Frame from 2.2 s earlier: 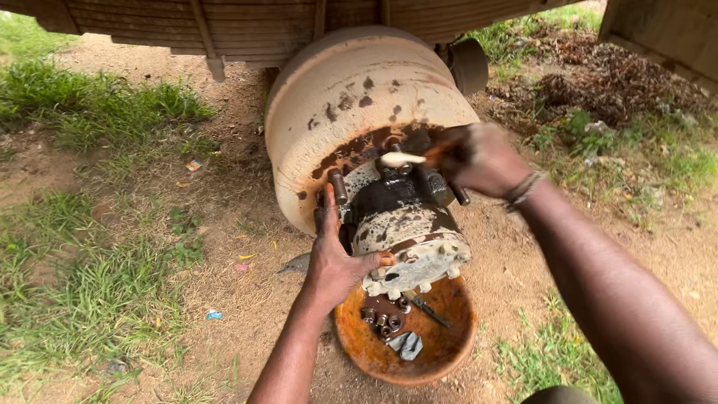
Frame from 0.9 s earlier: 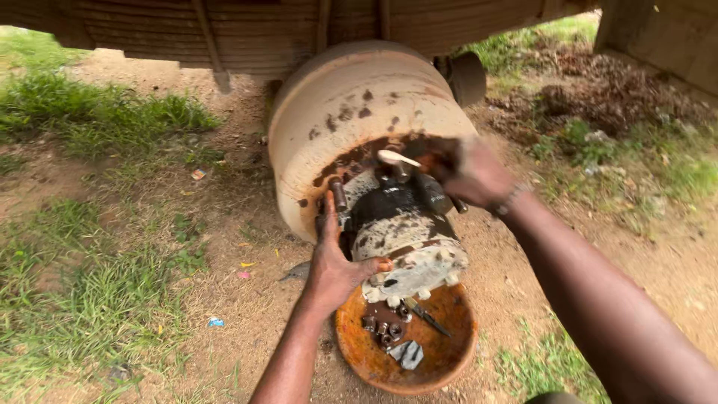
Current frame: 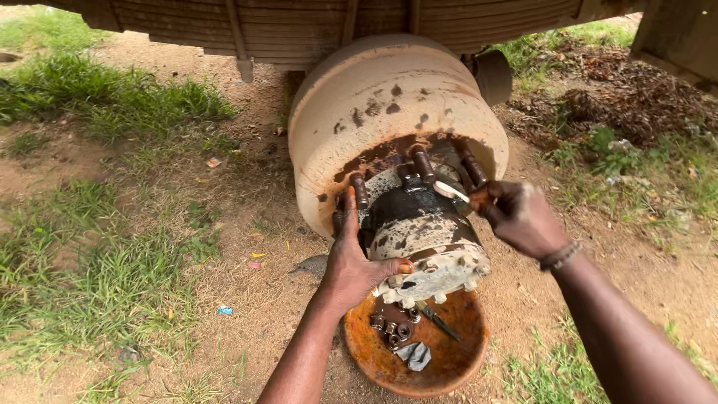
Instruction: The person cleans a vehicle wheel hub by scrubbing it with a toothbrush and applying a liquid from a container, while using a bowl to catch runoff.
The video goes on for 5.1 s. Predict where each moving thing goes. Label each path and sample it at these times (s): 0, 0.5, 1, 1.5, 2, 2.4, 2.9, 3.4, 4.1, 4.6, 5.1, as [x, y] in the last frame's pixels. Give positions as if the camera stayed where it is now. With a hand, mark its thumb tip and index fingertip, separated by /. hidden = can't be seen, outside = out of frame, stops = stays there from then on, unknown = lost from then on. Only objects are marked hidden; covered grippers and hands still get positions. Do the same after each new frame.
white toothbrush: [466, 199] [421, 185] [467, 201] [435, 347] [455, 306] [476, 264] [512, 190] [448, 160] [469, 176] [458, 193] [439, 169]
left hand: [409, 266]/[344, 184] [407, 270]/[342, 187] [410, 275]/[342, 188] [415, 274]/[338, 188] [412, 264]/[342, 192] [412, 263]/[339, 185] [423, 273]/[342, 188] stops
right hand: [472, 195]/[467, 197] [446, 198]/[441, 190] [473, 195]/[466, 188] [424, 338]/[416, 336] [391, 301]/[385, 293] [406, 313]/[401, 299] [524, 214]/[518, 200] [487, 162]/[475, 154] [487, 191]/[475, 183] [484, 198]/[473, 189] [477, 174]/[467, 169]

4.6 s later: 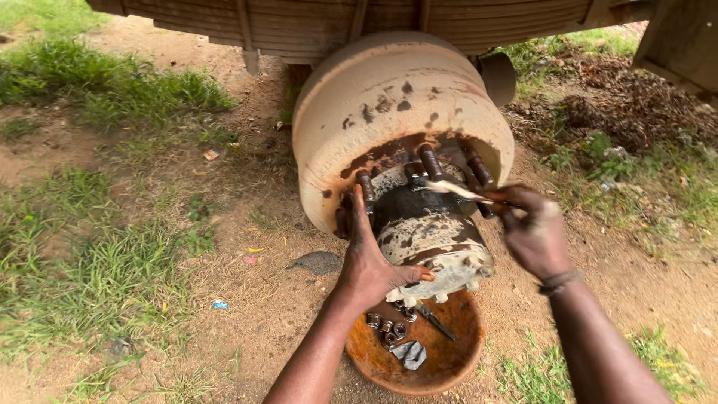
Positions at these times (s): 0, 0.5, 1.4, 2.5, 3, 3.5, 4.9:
white toothbrush: [467, 194] [449, 169] [474, 186] [465, 322] [481, 297] [502, 265] [400, 191]
left hand: [430, 276]/[351, 185] [429, 275]/[350, 186] [427, 273]/[351, 183] [425, 273]/[352, 181] [407, 289]/[343, 194] unknown
right hand: [493, 199]/[483, 190] [488, 175]/[478, 170] [495, 202]/[486, 191] [464, 314]/[461, 307] [382, 348]/[383, 350] [510, 280]/[497, 273] [409, 166]/[410, 160]

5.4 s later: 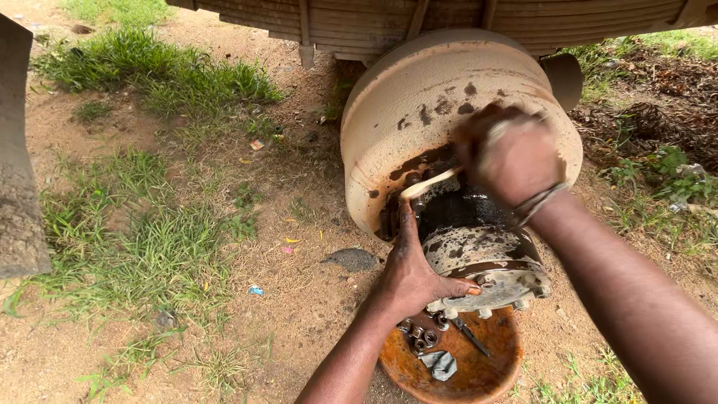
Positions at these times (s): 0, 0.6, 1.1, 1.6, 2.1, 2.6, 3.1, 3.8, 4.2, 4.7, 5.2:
white toothbrush: [444, 176] [480, 212] [454, 198] [468, 198] [438, 196] [482, 199] [378, 208] [387, 207] [391, 224] [365, 211] [387, 203]
left hand: [477, 293]/[397, 197] [478, 293]/[400, 193] [480, 295]/[403, 193] [481, 291]/[404, 188] [476, 290]/[398, 188] [458, 255]/[421, 188] [349, 198]/[358, 189] [380, 219]/[393, 200] [386, 227]/[400, 215] [367, 218]/[377, 201] [379, 211]/[390, 194]
right hand: [463, 143]/[502, 155] [500, 219]/[499, 217] [479, 194]/[493, 174] [471, 200]/[495, 199] [473, 205]/[499, 215] [518, 210]/[524, 209] [446, 228]/[452, 211] [465, 226]/[465, 215] [465, 225]/[465, 215] [463, 229]/[460, 217] [460, 227]/[458, 215]

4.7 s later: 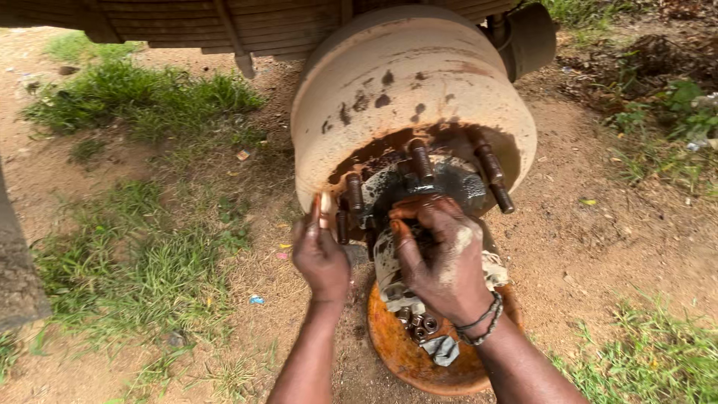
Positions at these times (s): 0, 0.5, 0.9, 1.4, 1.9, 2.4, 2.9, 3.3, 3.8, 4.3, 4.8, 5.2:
white toothbrush: [323, 215] [341, 204] [338, 212] [323, 220] [327, 244] [302, 220] [314, 211] [302, 203] [321, 197] [305, 198] [289, 194] [332, 195]
left hand: [327, 222]/[333, 203] [334, 213]/[341, 195] [338, 221]/[346, 203] [337, 219]/[342, 196] [345, 233]/[350, 210] [330, 210]/[337, 201] [337, 209]/[361, 192] [333, 201]/[355, 192] [339, 198]/[361, 184] [325, 198]/[350, 186] [328, 187]/[348, 175] [353, 196]/[378, 187]
right hand: [403, 227]/[399, 214] [399, 225]/[397, 212] [402, 224]/[397, 210] [404, 225]/[397, 216] [404, 217]/[402, 211] [435, 204]/[435, 199] [446, 198]/[441, 186] [450, 203]/[443, 189] [449, 197]/[442, 185] [448, 194]/[441, 184] [453, 192]/[445, 182] [455, 189]/[449, 179]

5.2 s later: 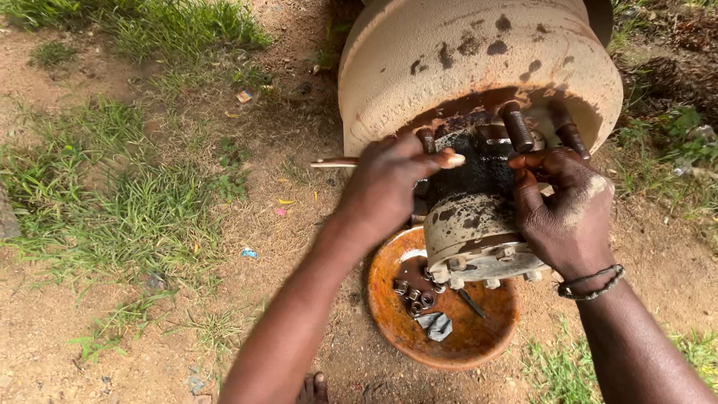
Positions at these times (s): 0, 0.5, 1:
white toothbrush: [388, 162] [375, 167] [373, 168]
left hand: [412, 166]/[441, 161] [396, 169]/[422, 154] [397, 170]/[419, 163]

